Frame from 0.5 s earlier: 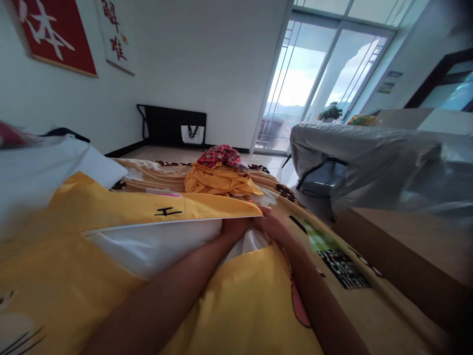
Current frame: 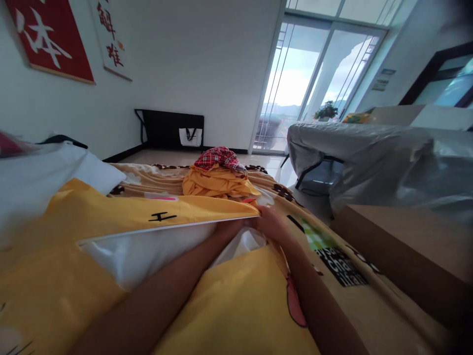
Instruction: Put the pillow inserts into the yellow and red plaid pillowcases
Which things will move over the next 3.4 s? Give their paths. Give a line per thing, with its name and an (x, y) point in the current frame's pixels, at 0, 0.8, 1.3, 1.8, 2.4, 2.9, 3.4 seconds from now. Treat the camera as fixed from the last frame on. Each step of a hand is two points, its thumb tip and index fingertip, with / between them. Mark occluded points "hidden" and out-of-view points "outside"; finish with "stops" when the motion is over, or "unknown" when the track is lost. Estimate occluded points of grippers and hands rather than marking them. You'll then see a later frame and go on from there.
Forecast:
yellow cartoon pillowcase: (177, 291) (153, 250) (131, 286) (129, 277) (127, 268) (159, 276) (116, 287)
white pillow insert: (155, 256) (140, 269) (127, 292) (108, 323) outside outside outside
left hand: (249, 210)/(252, 205) (302, 311)/(291, 287) outside/(316, 353) unknown
right hand: (252, 218)/(247, 221) (264, 194)/(259, 176) (257, 153)/(246, 127) unknown

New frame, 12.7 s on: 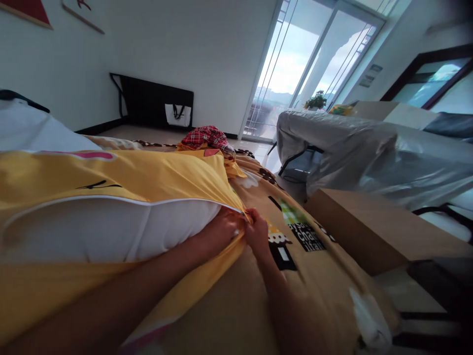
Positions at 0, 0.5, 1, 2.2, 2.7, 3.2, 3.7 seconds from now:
yellow cartoon pillowcase: (118, 237) (107, 238) (106, 240) (111, 242) (109, 243) stops
left hand: (236, 228)/(243, 228) (243, 237)/(256, 232) (238, 238)/(244, 239) (246, 221)/(250, 221) (244, 226)/(253, 228) (240, 224)/(247, 224) (245, 223)/(247, 224)

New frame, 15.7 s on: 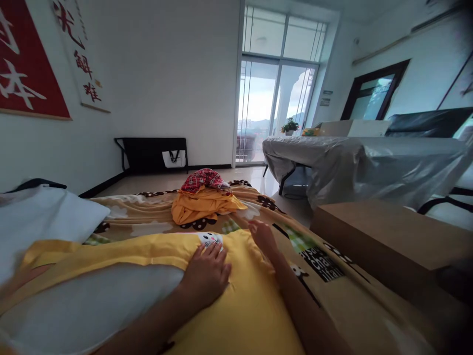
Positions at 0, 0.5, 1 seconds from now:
yellow cartoon pillowcase: (170, 301) (154, 302) (153, 304)
white pillow insert: (103, 301) (95, 304) (100, 309)
left hand: (228, 263)/(227, 250) (209, 259)/(219, 258) (177, 240)/(177, 242)
right hand: (248, 223)/(245, 225) (202, 224)/(202, 231) (201, 277)/(197, 269)

